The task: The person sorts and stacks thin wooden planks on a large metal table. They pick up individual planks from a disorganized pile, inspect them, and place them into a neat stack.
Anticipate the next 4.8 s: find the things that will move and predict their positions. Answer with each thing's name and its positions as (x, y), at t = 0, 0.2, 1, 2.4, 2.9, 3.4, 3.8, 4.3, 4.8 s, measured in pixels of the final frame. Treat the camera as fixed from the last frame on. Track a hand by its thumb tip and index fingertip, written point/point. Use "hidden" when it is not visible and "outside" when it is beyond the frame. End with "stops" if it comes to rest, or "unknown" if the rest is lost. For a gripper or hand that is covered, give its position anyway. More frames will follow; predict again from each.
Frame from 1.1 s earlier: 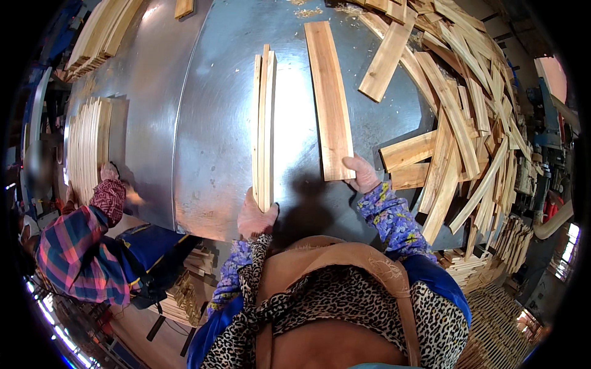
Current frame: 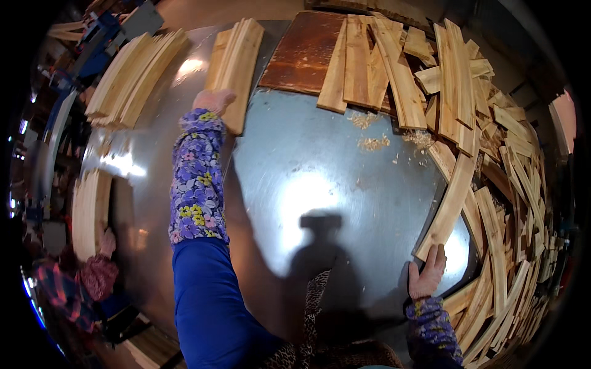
bundle of wooden planks: (236, 66) (249, 68) (251, 109) stops
pale wooden plank: (451, 203) (451, 203) (432, 234) hidden hidden hidden hidden hidden hidden
bundle of wooden planks: hidden hidden hidden (381, 306) (391, 318) (375, 318) (373, 316) (322, 325) (353, 312)
tan wooden plank: (474, 311) (474, 311) (474, 311) (474, 311) (483, 296) hidden hidden hidden hidden
knotty orange-toned plank: (460, 298) (460, 298) (460, 298) (460, 298) (460, 298) (460, 298) (456, 277) (337, 323) (316, 330)
long pale wooden plank: (464, 196) (464, 196) (464, 196) (464, 196) (464, 196) (464, 196) (464, 196) (464, 196) (459, 232)
left hand: (232, 96)/(220, 98) (221, 84)/(222, 92) (287, 217)/(284, 204) (367, 336)/(355, 314) (379, 347)/(364, 324) (356, 332)/(372, 330) (345, 338)/(360, 330) (297, 356)/(336, 338) (329, 332)/(364, 324)
right hand: (413, 265)/(435, 245) (411, 271)/(436, 252) (371, 297)/(383, 279) (439, 357)/(444, 349) (445, 328)/(469, 317) (398, 353)/(409, 335) (469, 266)/(477, 266) (361, 281)/(355, 260) (456, 265)/(460, 250)

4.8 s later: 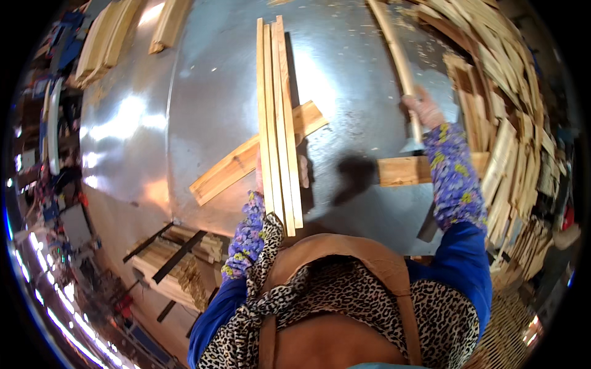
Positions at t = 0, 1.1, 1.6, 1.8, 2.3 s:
bundle of wooden planks: (279, 125) (345, 153) (316, 156) (251, 152) (238, 160)
knotty orange-toned plank: (255, 154) (255, 154) (240, 156) (226, 136) hidden
long pale wooden plank: (399, 63) (439, 160) (439, 160) (439, 160) (449, 152)
left hand: (260, 147)/(297, 141) (312, 186)/(306, 161) (252, 170)/(235, 154) (221, 169)/(234, 164) (227, 157)/(213, 145)
right hand: (406, 97)/(414, 89) (335, 168)/(353, 149) (300, 176)/(314, 154) (246, 199)/(262, 166) (427, 198)/(446, 191)

